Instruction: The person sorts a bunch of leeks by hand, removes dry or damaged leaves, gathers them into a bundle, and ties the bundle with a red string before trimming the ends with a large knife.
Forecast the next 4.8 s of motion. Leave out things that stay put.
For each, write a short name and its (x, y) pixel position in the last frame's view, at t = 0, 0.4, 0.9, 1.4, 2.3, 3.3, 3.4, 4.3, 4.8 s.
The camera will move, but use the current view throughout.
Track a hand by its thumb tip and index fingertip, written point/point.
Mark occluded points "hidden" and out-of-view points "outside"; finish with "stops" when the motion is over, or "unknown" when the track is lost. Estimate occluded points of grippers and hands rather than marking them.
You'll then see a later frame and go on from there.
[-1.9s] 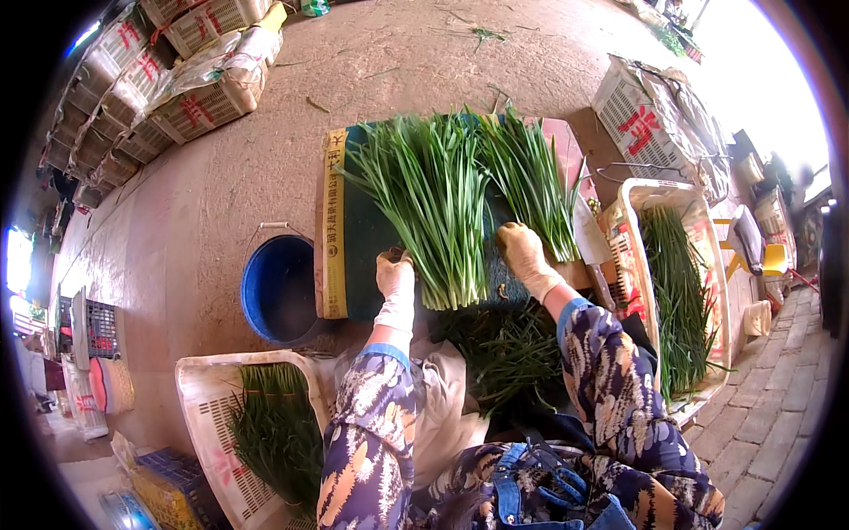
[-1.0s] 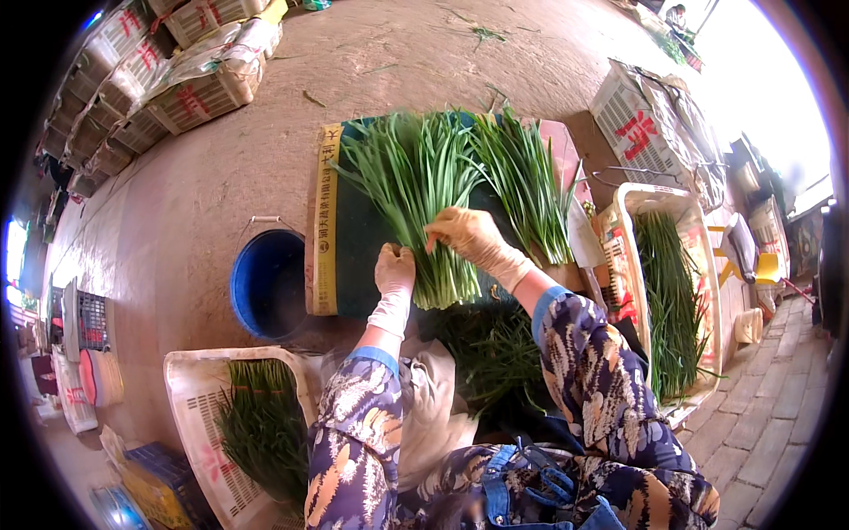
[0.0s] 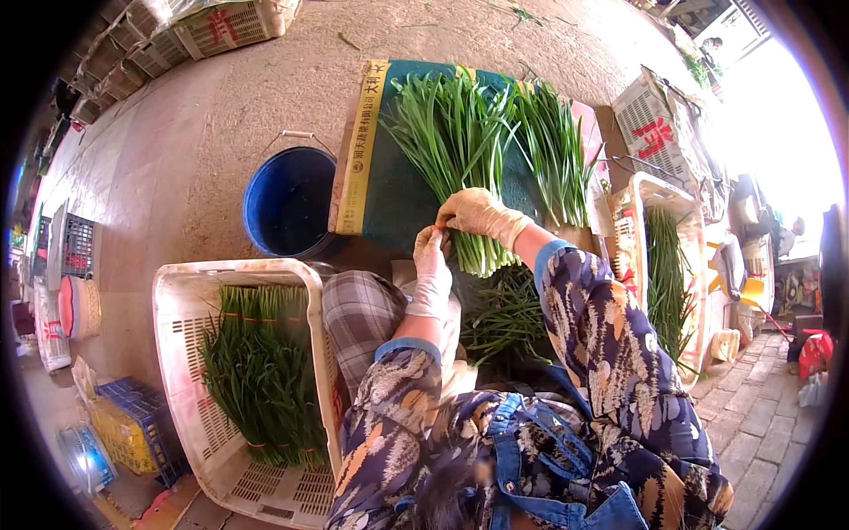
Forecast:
large bunch of green leeks: (459, 162) (459, 162) (459, 162) (459, 162) (479, 174) (471, 175) (463, 168) (494, 126) (480, 161)
red string: (440, 232) (443, 227) (445, 222) (448, 216) (473, 217) (486, 221) (472, 223) hidden hidden
left hand: (435, 226)/(435, 226) (441, 226)/(440, 224) (445, 227)/(443, 224) (449, 223)/(436, 209) (489, 225)/(455, 205) (497, 230)/(433, 192) (497, 222)/(438, 199) (495, 221)/(481, 188) (489, 248)/(465, 219)
right hand: (446, 227)/(442, 223) (450, 228)/(447, 225) (450, 225)/(451, 222) (453, 215)/(459, 212) (494, 208)/(482, 212) (519, 211)/(518, 205) (509, 203)/(517, 197) (488, 230)/(495, 183) (502, 249)/(504, 220)

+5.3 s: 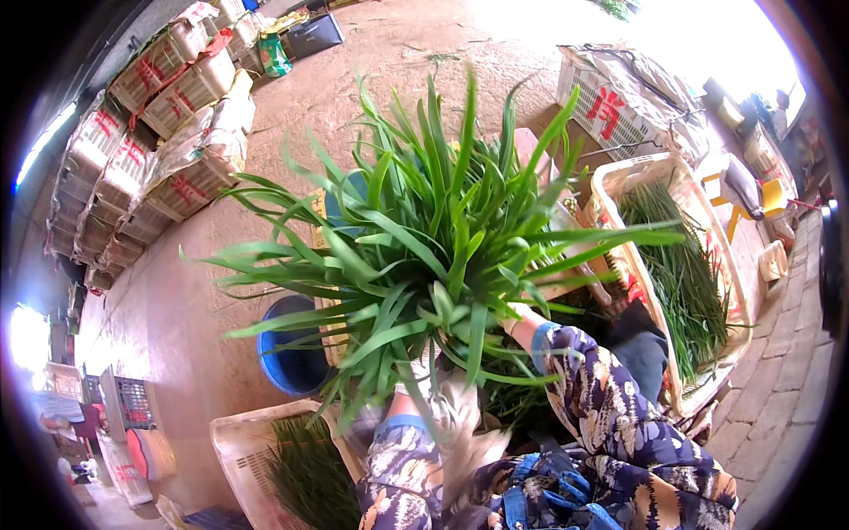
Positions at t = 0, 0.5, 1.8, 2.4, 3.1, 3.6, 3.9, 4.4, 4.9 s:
large bunch of green leeks: (438, 252) (473, 223) (467, 263) (456, 273) (454, 258) (447, 274) (455, 279) (412, 293) (368, 294)
red string: hidden (412, 318) (420, 305) (422, 304) (398, 311) (402, 308) (397, 302) (382, 286) (365, 217)
small bunch of loose leeks: (464, 169) (464, 169) (464, 169) (464, 169) (464, 169) (464, 169) (464, 169) (478, 181) (491, 192)
left hand: (470, 342)/(442, 315) (450, 269)/(400, 214) (426, 349)/(391, 285) (358, 299)/(351, 291) (410, 311)/(392, 285) (444, 323)/(430, 313) (447, 322)/(452, 316) (356, 296)/(343, 275) (423, 295)/(359, 234)
right hand: (475, 321)/(470, 303) (460, 266)/(436, 255) (420, 326)/(426, 327) (427, 332)/(435, 329) (403, 329)/(408, 339) (386, 290)/(388, 291) (386, 300)/(397, 294) (363, 224)/(367, 214) (517, 258)/(538, 218)

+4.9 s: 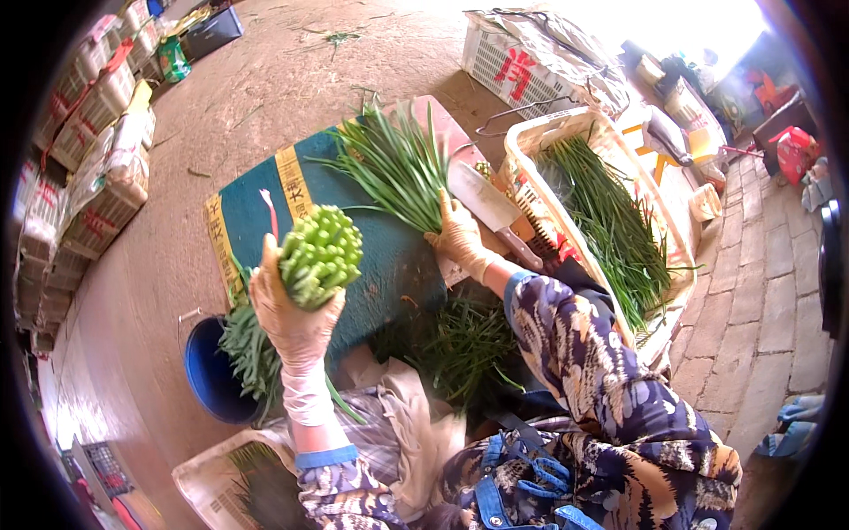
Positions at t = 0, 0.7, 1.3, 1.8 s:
large bunch of green leeks: (289, 294) (311, 284) (356, 266) (352, 270)
red string: (272, 216) (368, 195) (435, 203) hidden
small bunch of loose leeks: (401, 170) (409, 142) (402, 141) (402, 141)
large knife with wooden handle: (491, 209) (491, 209) (521, 224) (488, 257)
left hand: (343, 285)/(268, 234) (392, 273)/(369, 204) (424, 267)/(428, 215) (428, 257)/(431, 212)
right hand: (435, 232)/(451, 189) (475, 202)/(479, 164) (522, 301)/(526, 262) (503, 314)/(504, 275)

